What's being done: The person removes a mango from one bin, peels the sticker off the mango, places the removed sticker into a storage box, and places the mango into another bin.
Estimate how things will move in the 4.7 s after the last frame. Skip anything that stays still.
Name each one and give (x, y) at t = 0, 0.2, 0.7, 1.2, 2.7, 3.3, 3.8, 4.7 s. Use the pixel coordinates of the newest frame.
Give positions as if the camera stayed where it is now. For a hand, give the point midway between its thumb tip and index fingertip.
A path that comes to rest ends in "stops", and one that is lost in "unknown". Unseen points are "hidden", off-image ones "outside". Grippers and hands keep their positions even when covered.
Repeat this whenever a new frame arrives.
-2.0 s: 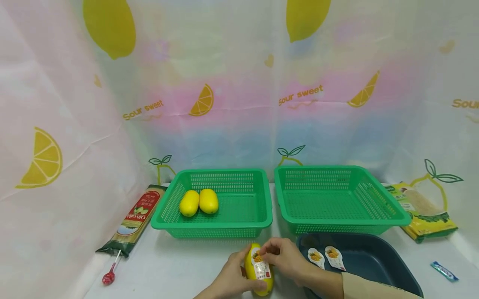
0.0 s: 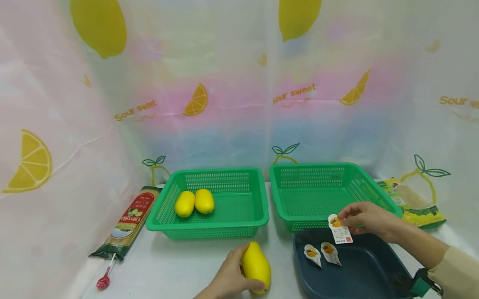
white and orange fruit sticker: (340, 229) (348, 241) (353, 252) stops
left hand: (252, 264) (252, 264) (253, 264) (253, 264) (253, 263) (257, 258) (257, 258) (236, 251)
right hand: (337, 221) (346, 234) (349, 244) (350, 249) (353, 254) (340, 246) (320, 243) (279, 249)

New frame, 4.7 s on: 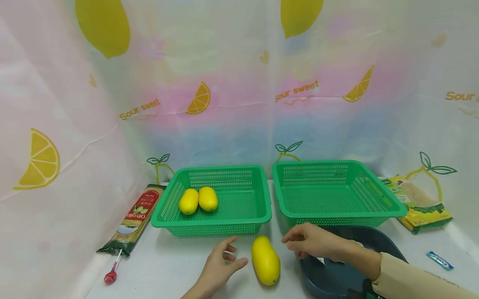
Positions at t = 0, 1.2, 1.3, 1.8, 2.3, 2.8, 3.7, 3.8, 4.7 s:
left hand: (239, 248) (167, 229) (161, 228) (155, 220) (161, 214) (163, 213) stops
right hand: (281, 246) (257, 259) (256, 259) (256, 259) (255, 259) (254, 260) (255, 259) (254, 259) (256, 250)

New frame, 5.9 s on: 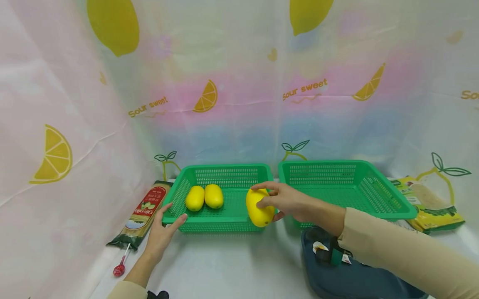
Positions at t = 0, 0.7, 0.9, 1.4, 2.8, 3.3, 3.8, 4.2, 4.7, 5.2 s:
yellow mango: (260, 207) (248, 186) (245, 183) (240, 171) (233, 169) (233, 177) (233, 184) (233, 193) stops
right hand: (250, 198) (239, 177) (235, 174) (231, 163) (224, 163) (224, 171) (225, 178) (225, 182) (225, 181) (236, 181)

